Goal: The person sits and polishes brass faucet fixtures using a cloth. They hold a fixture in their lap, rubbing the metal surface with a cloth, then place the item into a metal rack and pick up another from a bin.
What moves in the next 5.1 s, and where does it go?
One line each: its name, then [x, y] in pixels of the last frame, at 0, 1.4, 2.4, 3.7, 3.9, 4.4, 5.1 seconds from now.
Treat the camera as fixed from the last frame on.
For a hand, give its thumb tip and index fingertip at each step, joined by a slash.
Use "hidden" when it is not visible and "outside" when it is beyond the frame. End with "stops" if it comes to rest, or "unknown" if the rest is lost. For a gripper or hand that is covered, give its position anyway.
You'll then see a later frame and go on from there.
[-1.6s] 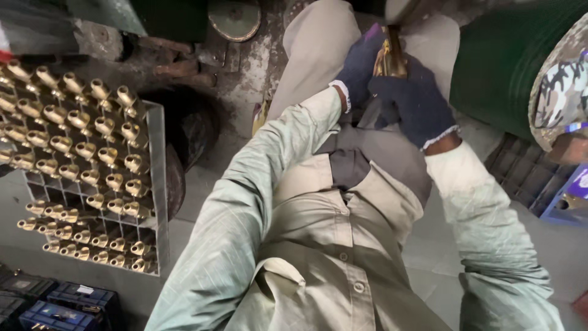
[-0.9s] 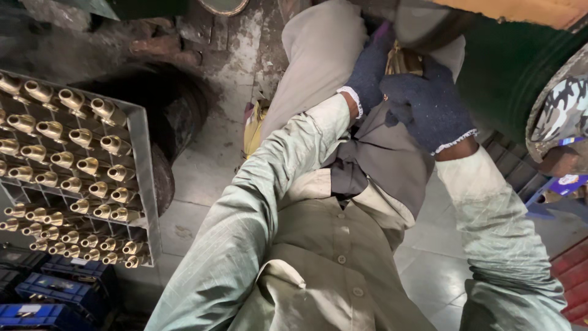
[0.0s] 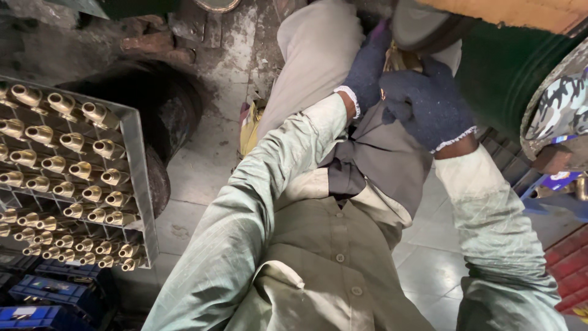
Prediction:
brass faucet fixture: [400, 62] [375, 226] [384, 218] [392, 220] [392, 200] [401, 92] [397, 65]
purple and yellow cloth: [379, 31] [354, 204] [365, 221] [348, 235] [358, 222] [372, 111] [372, 86]
left hand: [419, 67]/[409, 5] [374, 213]/[383, 189] [378, 221]/[389, 203] [373, 244]/[386, 224] [375, 229]/[394, 208] [394, 106]/[403, 78] [397, 76]/[403, 61]
right hand: [387, 99]/[383, 84] [344, 272]/[385, 209] [350, 236]/[380, 195] [369, 197]/[379, 179] [378, 182]/[379, 168] [384, 99]/[388, 75] [375, 71]/[379, 48]

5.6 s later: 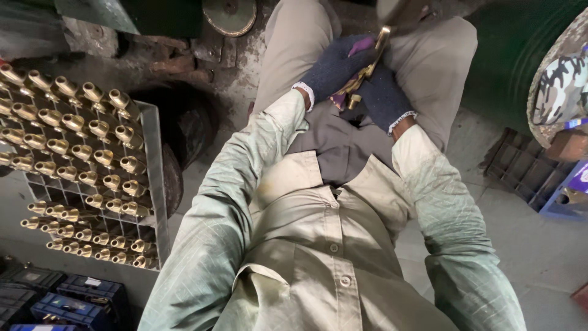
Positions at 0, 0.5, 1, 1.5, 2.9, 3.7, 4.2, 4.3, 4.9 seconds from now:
brass faucet fixture: [371, 64] [373, 70] [389, 167] [374, 177] [362, 168] [358, 165] stops
purple and yellow cloth: [355, 72] [362, 60] [357, 184] [349, 194] [335, 170] [335, 166] [327, 176] [329, 175] [330, 170]
left hand: [375, 54]/[375, 54] [392, 35]/[392, 44] [371, 184]/[391, 157] [368, 201]/[377, 168] [338, 123]/[374, 131] [350, 131]/[364, 123] [344, 143]/[372, 139] [344, 141]/[373, 140] [340, 121]/[373, 134]
right hand: [353, 79]/[354, 64] [364, 91]/[361, 75] [367, 158]/[377, 138] [367, 170]/[370, 150] [345, 233]/[361, 181] [357, 212]/[389, 189] [346, 227]/[358, 182] stops

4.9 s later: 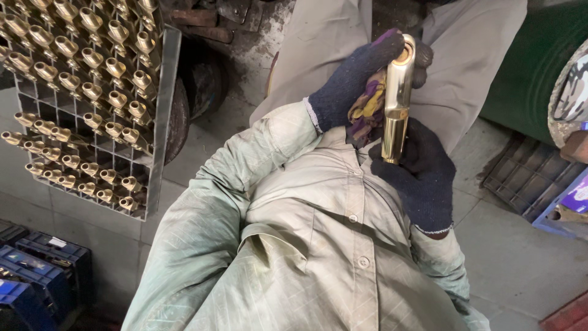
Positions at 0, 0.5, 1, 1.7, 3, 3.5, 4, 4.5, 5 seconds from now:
brass faucet fixture: [398, 99] [396, 101] [399, 100] [399, 101] [394, 103] [393, 106] [394, 105] [392, 103] [410, 98]
left hand: [394, 40]/[423, 63] [387, 45]/[409, 51] [393, 43]/[421, 60] [383, 54]/[405, 60] [386, 54]/[407, 60] [384, 58]/[407, 59] [382, 59]/[402, 65] [371, 58]/[387, 53] [393, 49]/[408, 52]
right hand: [375, 165]/[398, 120] [373, 164]/[402, 119] [369, 159]/[413, 118] [365, 158]/[410, 120] [372, 153]/[415, 142] [367, 160]/[426, 119] [367, 161]/[428, 116] [367, 158]/[429, 113] [389, 152]/[402, 154]

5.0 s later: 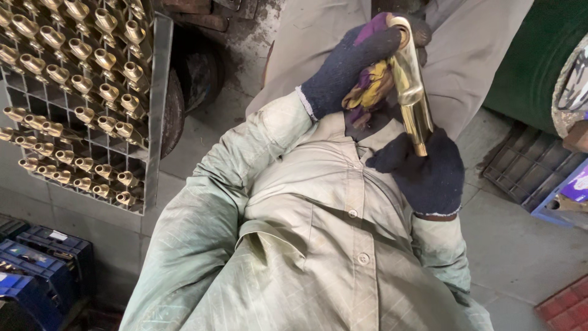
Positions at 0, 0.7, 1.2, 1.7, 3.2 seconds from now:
brass faucet fixture: [410, 87] [413, 91] [411, 80] [412, 81] [406, 107]
purple and yellow cloth: [369, 83] [371, 79] [369, 79] [369, 81] [375, 102]
left hand: [392, 36]/[408, 38] [391, 37]/[402, 38] [385, 32]/[395, 31] [379, 34]/[391, 34] [389, 108]/[383, 47]
right hand: [387, 144]/[401, 145] [423, 141]/[403, 152] [409, 133]/[403, 103] [408, 142]/[403, 106] [427, 98]/[443, 107]

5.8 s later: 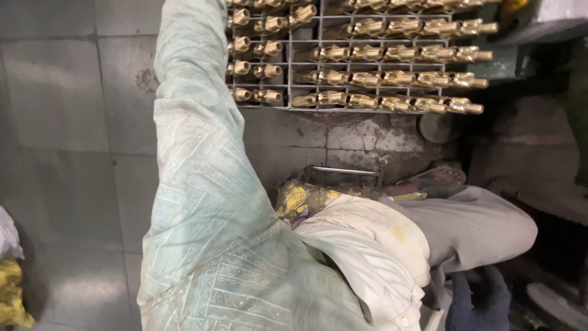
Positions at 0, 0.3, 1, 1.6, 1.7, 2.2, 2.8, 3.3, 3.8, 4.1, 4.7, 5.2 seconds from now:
purple and yellow cloth: hidden hidden [421, 91] outside outside [490, 328] [490, 316] [451, 221] [446, 224] [446, 226] [448, 236] [445, 234]
brown polishing compound bar: hidden hidden hidden outside outside outside outside outside outside outside [498, 317] [506, 299]
right hand: [460, 275]/[482, 264] [454, 281]/[476, 273] [475, 309]/[494, 307] outside outside [471, 324]/[479, 322] outside/[494, 330] outside outside outside [486, 314]/[492, 303] [494, 291]/[490, 285]

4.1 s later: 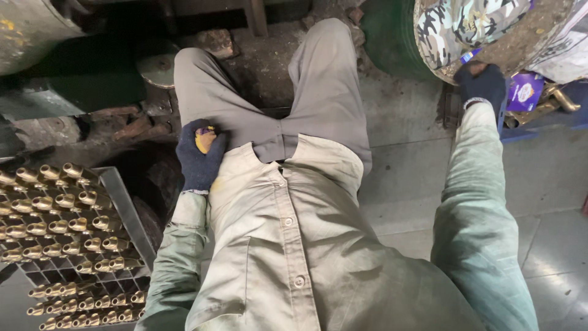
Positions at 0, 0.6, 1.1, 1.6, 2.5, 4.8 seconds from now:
purple and yellow cloth: [205, 139] [214, 135] [213, 137] [210, 138] [219, 144] hidden
brown polishing compound bar: [476, 69] [279, 78] [265, 59] [345, 30] hidden hidden
right hand: [464, 65]/[484, 61] [288, 79]/[282, 62] [268, 62]/[269, 57] [341, 46]/[349, 28] [407, 29]/[419, 22] [308, 77]/[303, 79]

